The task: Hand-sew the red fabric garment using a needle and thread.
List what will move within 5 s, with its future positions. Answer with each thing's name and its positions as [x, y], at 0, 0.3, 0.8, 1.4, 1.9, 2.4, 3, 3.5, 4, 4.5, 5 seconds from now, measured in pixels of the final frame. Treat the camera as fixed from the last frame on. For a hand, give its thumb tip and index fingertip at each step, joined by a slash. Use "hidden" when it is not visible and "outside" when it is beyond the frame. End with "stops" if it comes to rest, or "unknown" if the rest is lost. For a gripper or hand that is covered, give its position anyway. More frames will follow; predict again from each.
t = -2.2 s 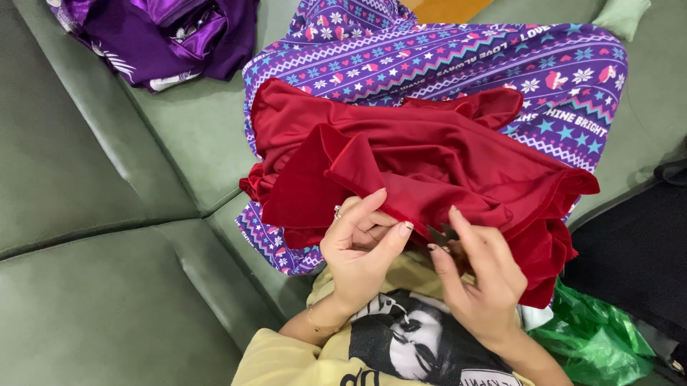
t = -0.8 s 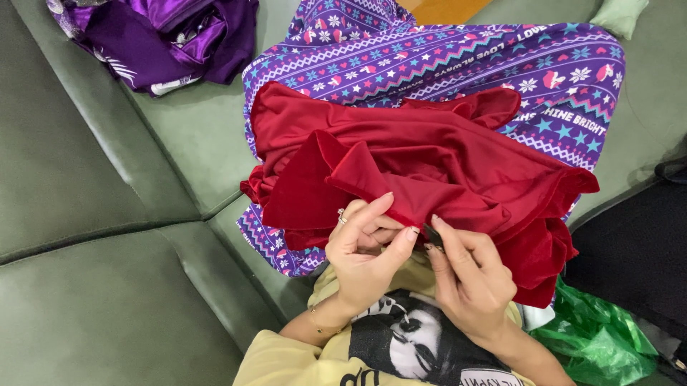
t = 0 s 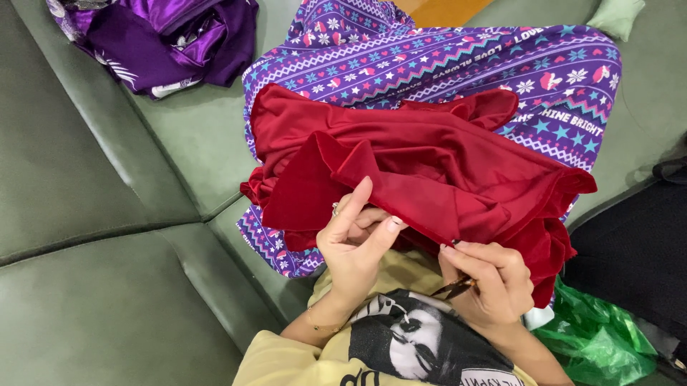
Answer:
small dark thread snips: [456, 286] [454, 291] [457, 291] [452, 291] [453, 283] [485, 274] [503, 265] [501, 260] [419, 238] stops
left hand: [398, 222]/[367, 181] [407, 226]/[371, 179] [399, 222]/[369, 177] [421, 233]/[363, 169] [414, 231]/[356, 168] [386, 216]/[334, 171] [384, 217]/[322, 176] [383, 220]/[325, 184] [389, 220]/[348, 199] [389, 224]/[358, 211] [391, 229]/[363, 217]
right hand: [442, 242]/[449, 250] [441, 243]/[447, 252] [450, 245]/[455, 254] [442, 249]/[448, 255] [446, 245]/[452, 250] [479, 231]/[479, 244] [507, 224]/[494, 237] [506, 223]/[492, 235] [418, 246]/[429, 216] stops

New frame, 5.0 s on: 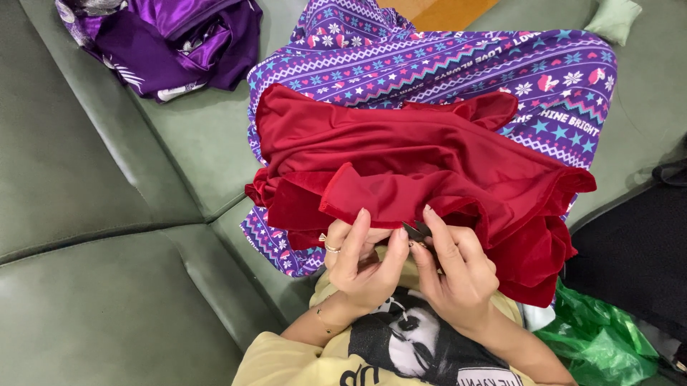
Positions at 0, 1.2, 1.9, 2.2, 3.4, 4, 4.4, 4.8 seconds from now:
small dark thread snips: [420, 235] [462, 244] [443, 250] [515, 241] [529, 204] [558, 193] [575, 187] [588, 182]
left hand: [394, 227]/[367, 213] [345, 195]/[314, 171] [348, 192]/[322, 180] [331, 194]/[330, 193] [304, 156]/[279, 185] [287, 158]/[273, 189] [296, 161]/[278, 197] [310, 175]/[318, 196]
right hand: [416, 241]/[429, 215] [461, 211]/[454, 214] [436, 222]/[430, 221] [472, 235]/[466, 230] [496, 220]/[485, 197] [626, 195]/[626, 183] [632, 199]/[658, 182] [632, 161]/[637, 153]

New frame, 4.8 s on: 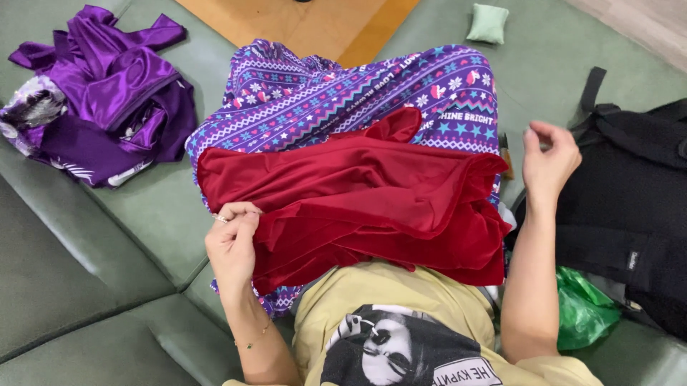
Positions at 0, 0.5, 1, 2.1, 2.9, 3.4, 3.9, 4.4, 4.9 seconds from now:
red velvet garment: [352, 206] [352, 207] [337, 204] [349, 196] [343, 195] [340, 197] [338, 196] [332, 201] [332, 201]
sewing needle with thread: hidden hidden [459, 178] [369, 228] [308, 224] [292, 207] [290, 205] [297, 225] [305, 248]
left hand: [252, 215]/[264, 233] [261, 206]/[308, 233] [273, 206]/[292, 222] [304, 244]/[304, 241] [297, 252]/[303, 247] [234, 251]/[234, 239] [258, 252]/[256, 222] [251, 237]/[245, 233] [262, 237]/[227, 235]
right hand: [532, 132]/[533, 125] [476, 114]/[480, 117] [465, 159]/[474, 166] [375, 219]/[374, 218] [311, 213]/[313, 219] [297, 199]/[298, 203] [296, 199]/[295, 201] [301, 226]/[305, 231] [308, 235]/[312, 238]

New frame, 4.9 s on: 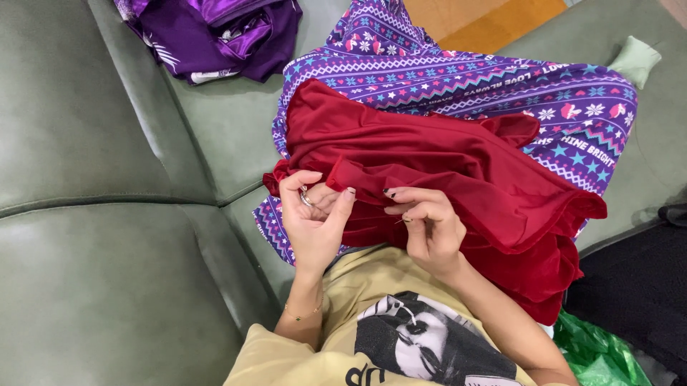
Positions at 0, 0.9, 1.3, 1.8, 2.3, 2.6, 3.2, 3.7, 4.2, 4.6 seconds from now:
red velvet garment: [435, 187] [435, 186] [434, 186] [435, 186] [433, 187] [439, 192] [440, 198] [445, 203] [455, 197] [457, 198]
sewing needle with thread: [399, 222] [400, 187] [402, 185] [391, 196] hidden hidden hidden hidden hidden hidden
left hand: [348, 193]/[315, 177] [377, 198]/[367, 190] [377, 203]/[385, 194] [378, 206]/[388, 188] [413, 208]/[404, 178] [418, 220]/[455, 218] [368, 168]/[398, 165] [385, 171]/[383, 171] [415, 187]/[418, 185] [427, 195]/[430, 195]
right hand: [410, 210]/[409, 215] [407, 200]/[397, 200] [385, 210]/[392, 202] [386, 209]/[390, 215] [407, 227]/[411, 229] [437, 231]/[435, 234] [494, 237]/[486, 217] outside outside [674, 111]/[678, 105]

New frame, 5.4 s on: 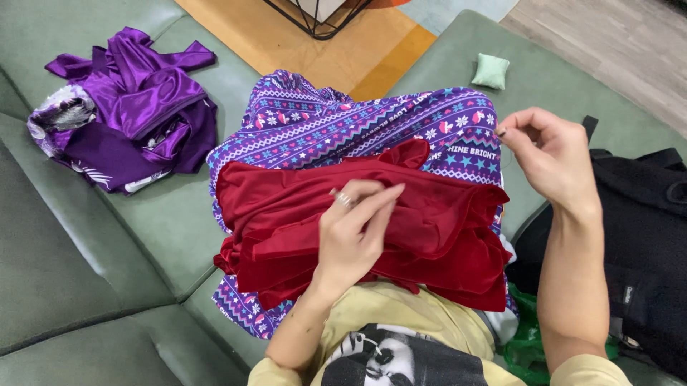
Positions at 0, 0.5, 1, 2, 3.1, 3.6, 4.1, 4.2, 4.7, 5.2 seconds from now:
sewing needle with thread: [496, 132] [470, 195] [450, 227] [389, 215] [340, 230] [355, 245] [380, 254] stops
left hand: [390, 199]/[399, 187] [460, 205]/[451, 206] [441, 230]/[437, 230] [390, 217]/[393, 216] [337, 231]/[339, 220] [356, 251]/[328, 241] [383, 265]/[372, 251] [380, 263]/[372, 247] [383, 260]/[379, 246] [389, 265]/[383, 252]
right hand: [502, 130]/[500, 133] [481, 186]/[478, 195] [463, 214]/[461, 219] [454, 215]/[461, 193] unknown

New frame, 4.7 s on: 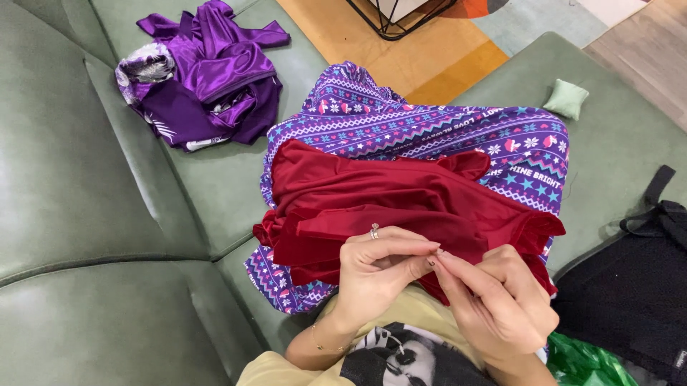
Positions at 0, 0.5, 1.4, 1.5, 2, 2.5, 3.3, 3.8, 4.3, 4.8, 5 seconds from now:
sewing needle with thread: [437, 254] [439, 256] [438, 255] [438, 255] [438, 256] [439, 256] [439, 257] [440, 258] [442, 259] [443, 253] [451, 250]
right hand: [438, 253]/[445, 252] [433, 259]/[445, 261] [433, 258]/[442, 259] [433, 258]/[442, 260] [433, 260]/[442, 262] [431, 261]/[442, 264] [433, 261]/[444, 263] [434, 263]/[446, 264] [434, 263]/[447, 266] [428, 306]/[470, 225] [466, 267]/[482, 228]

